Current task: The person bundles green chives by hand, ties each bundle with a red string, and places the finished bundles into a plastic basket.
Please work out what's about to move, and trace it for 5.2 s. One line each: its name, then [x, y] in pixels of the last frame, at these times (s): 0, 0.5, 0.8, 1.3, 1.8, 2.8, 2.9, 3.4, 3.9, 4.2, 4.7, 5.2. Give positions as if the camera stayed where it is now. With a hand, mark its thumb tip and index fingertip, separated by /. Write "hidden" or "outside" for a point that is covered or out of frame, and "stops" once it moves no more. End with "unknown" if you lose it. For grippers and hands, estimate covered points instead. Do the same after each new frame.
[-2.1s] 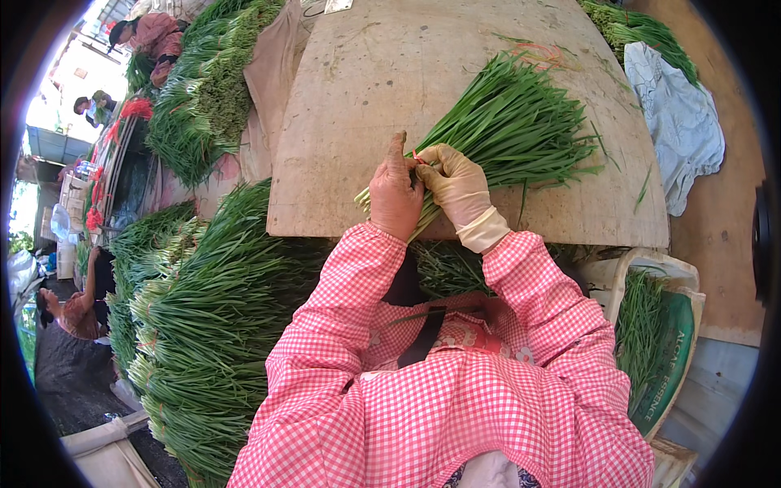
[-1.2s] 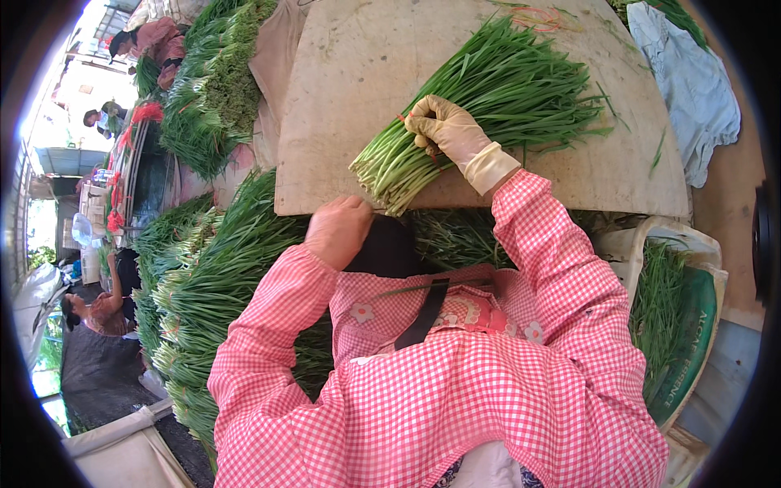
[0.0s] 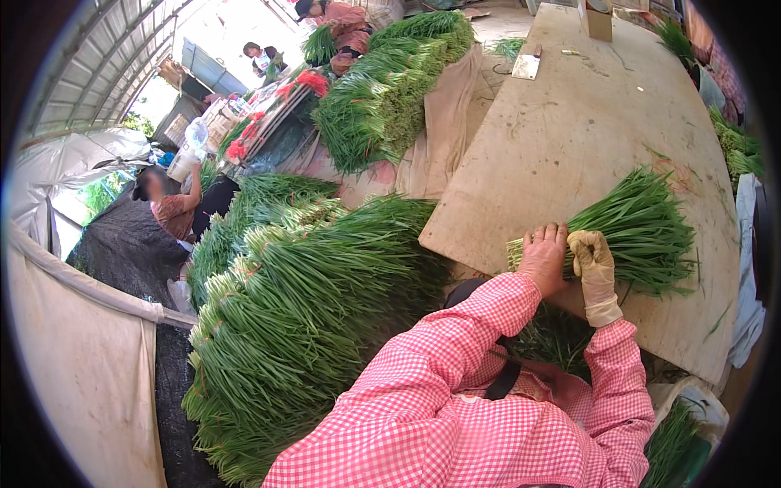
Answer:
green chive bundle tied with red string: [614, 238] [621, 234] [625, 240] [622, 225] [583, 265] [582, 272] stops
single green chive stalk: hidden hidden hidden hidden hidden hidden hidden hidden [641, 422] [662, 368] hidden hidden
left hand: [568, 279]/[560, 220] [562, 271]/[559, 223] [562, 272]/[567, 209] [562, 247]/[563, 195] [556, 290]/[572, 296] unknown
right hand: [578, 242]/[577, 247] [577, 299]/[579, 304] [618, 292]/[640, 284] [661, 309]/[658, 305] [660, 330]/[675, 322] [602, 365]/[605, 359] [587, 375]/[597, 364] [578, 370]/[584, 365] unknown

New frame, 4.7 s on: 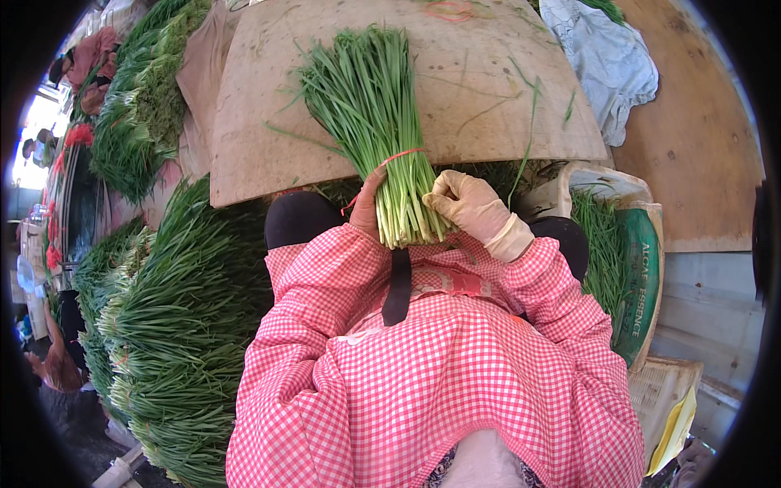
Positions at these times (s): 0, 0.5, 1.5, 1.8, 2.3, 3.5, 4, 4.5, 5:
green chive bundle tied with red string: [378, 132] [378, 133] [382, 128] [384, 128] [381, 131] [389, 124] [389, 127] [404, 129] [446, 45]
left hand: [381, 166]/[413, 163] [384, 167]/[414, 163] [383, 167]/[414, 165] [387, 166]/[417, 166] [392, 167]/[424, 166] [404, 175]/[417, 168] [409, 180]/[413, 170] [420, 186]/[436, 168] [450, 177]/[426, 105]
right hand: [429, 195]/[442, 199] [560, 211]/[542, 223] [455, 177]/[460, 191] [433, 195]/[444, 202] [633, 201]/[615, 200] [429, 221]/[419, 201] [407, 148]/[437, 116] [451, 141]/[437, 137] [489, 111]/[475, 81]

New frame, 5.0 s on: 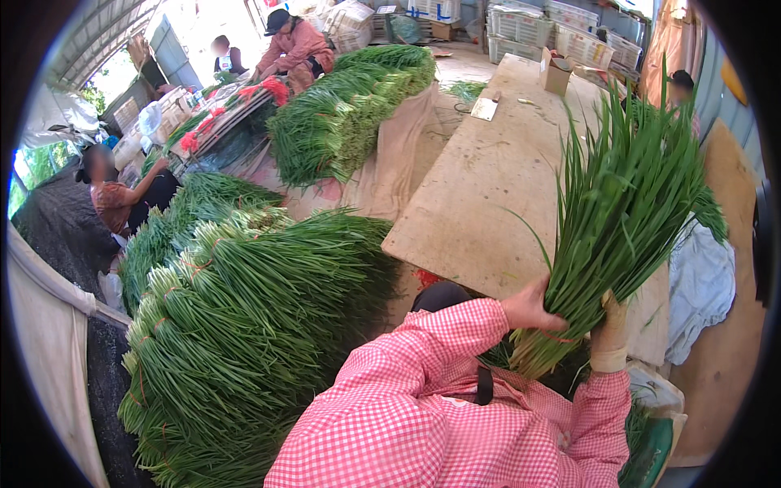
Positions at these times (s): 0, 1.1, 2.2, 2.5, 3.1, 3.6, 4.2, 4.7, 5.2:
green chive bundle tied with red string: [600, 244] [616, 206] [550, 258] [543, 258] stops
left hand: [564, 328]/[571, 277] [581, 243]/[581, 202] [458, 261]/[462, 251] [461, 261]/[461, 257] [472, 269]/[476, 258] [475, 273]/[474, 264] [460, 260]/[455, 254] [472, 270]/[464, 259] [473, 268]/[464, 265]
right hand: [605, 296]/[605, 274] [591, 251]/[592, 235] [528, 266]/[508, 281] [519, 260]/[509, 271] [519, 277]/[509, 288] [518, 280]/[507, 290] [494, 298]/[497, 302] [481, 274]/[483, 272] [486, 270]/[486, 264]

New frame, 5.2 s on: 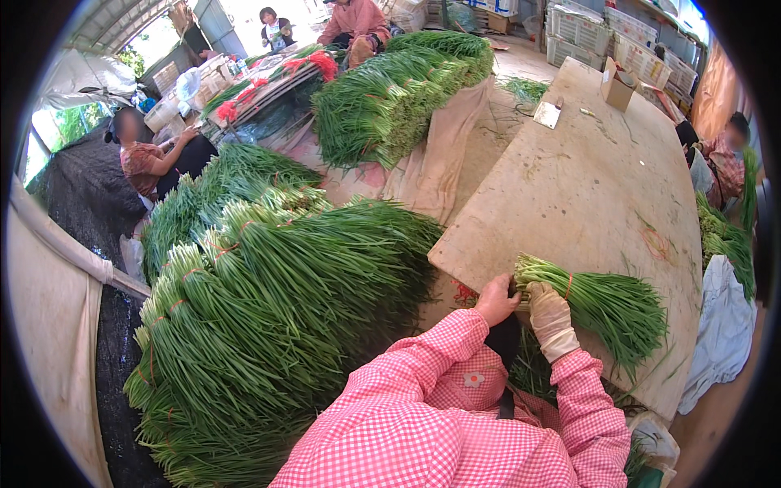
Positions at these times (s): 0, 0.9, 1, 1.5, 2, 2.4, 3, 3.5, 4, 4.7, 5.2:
left hand: [518, 292]/[509, 287] [509, 287]/[508, 283] [501, 282]/[497, 273] [519, 281]/[516, 260] [486, 271]/[488, 269] [510, 279]/[505, 274] [523, 252]/[514, 250] [476, 291]/[474, 293] [522, 259]/[522, 255] [511, 258]/[512, 255] [538, 289]/[550, 272]
right hand: [532, 297]/[534, 291] [573, 294]/[565, 293] [597, 301]/[590, 301] [557, 294]/[540, 301] [559, 315]/[549, 322] [550, 297]/[537, 311] [525, 362]/[520, 371] [530, 380]/[525, 384] [525, 373]/[521, 370] [543, 343]/[537, 339] [555, 305]/[548, 309]

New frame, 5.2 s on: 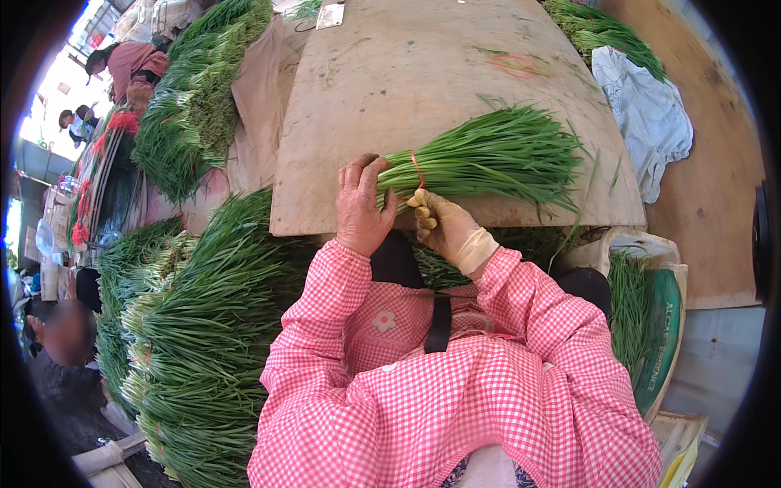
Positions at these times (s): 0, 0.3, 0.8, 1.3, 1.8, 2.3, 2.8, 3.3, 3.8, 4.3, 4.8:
green chive bundle tied with red string: [470, 160] [473, 161] [475, 163] [473, 163] [482, 154] [477, 156] [468, 155] [465, 153] [474, 155] [469, 166] [480, 187]
left hand: [388, 190]/[387, 166] [396, 210]/[399, 187] [381, 209]/[377, 171] [376, 211]/[379, 179] [418, 201]/[406, 146] [402, 196]/[397, 152] [401, 198]/[396, 153] [402, 198]/[395, 152] [408, 201]/[402, 152] [436, 229]/[432, 184] [436, 179]/[451, 179]
right hand: [423, 191]/[417, 201] [421, 192]/[417, 199] [424, 208]/[425, 219] [410, 201]/[407, 215] [425, 175]/[422, 186] [407, 220]/[413, 231] [522, 146]/[528, 142] [510, 153]/[515, 156] [600, 154]/[597, 153] [491, 200]/[482, 155] [486, 239]/[480, 209]

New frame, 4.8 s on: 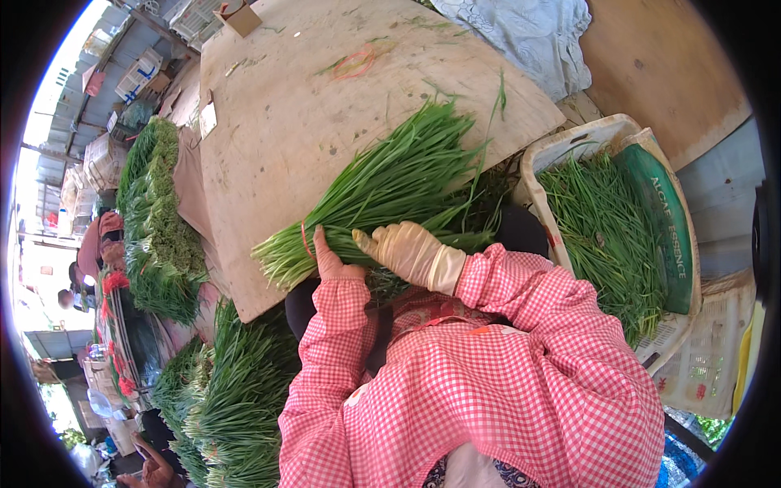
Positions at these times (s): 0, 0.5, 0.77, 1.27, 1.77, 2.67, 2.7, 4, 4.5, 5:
green chive bundle tied with red string: [366, 201] [319, 225] [319, 239] [332, 259] [333, 262] [333, 273] [340, 275] [360, 272] [356, 290] [385, 283]
left hand: [317, 224]/[337, 212] [254, 270]/[272, 248] [258, 284]/[274, 264] [273, 286]/[286, 266] [271, 287]/[286, 266] [317, 295]/[308, 277] [322, 297]/[311, 279] [375, 286]/[346, 249] [392, 297]/[360, 251] [406, 316]/[369, 266]
right hand: [381, 249]/[356, 229] [452, 251]/[439, 220] [398, 241]/[400, 216] [428, 180]/[422, 188] [410, 215]/[420, 218] [487, 183]/[490, 154] [479, 184]/[479, 145] [330, 290]/[296, 258] [339, 283]/[328, 276] [390, 258]/[370, 200]

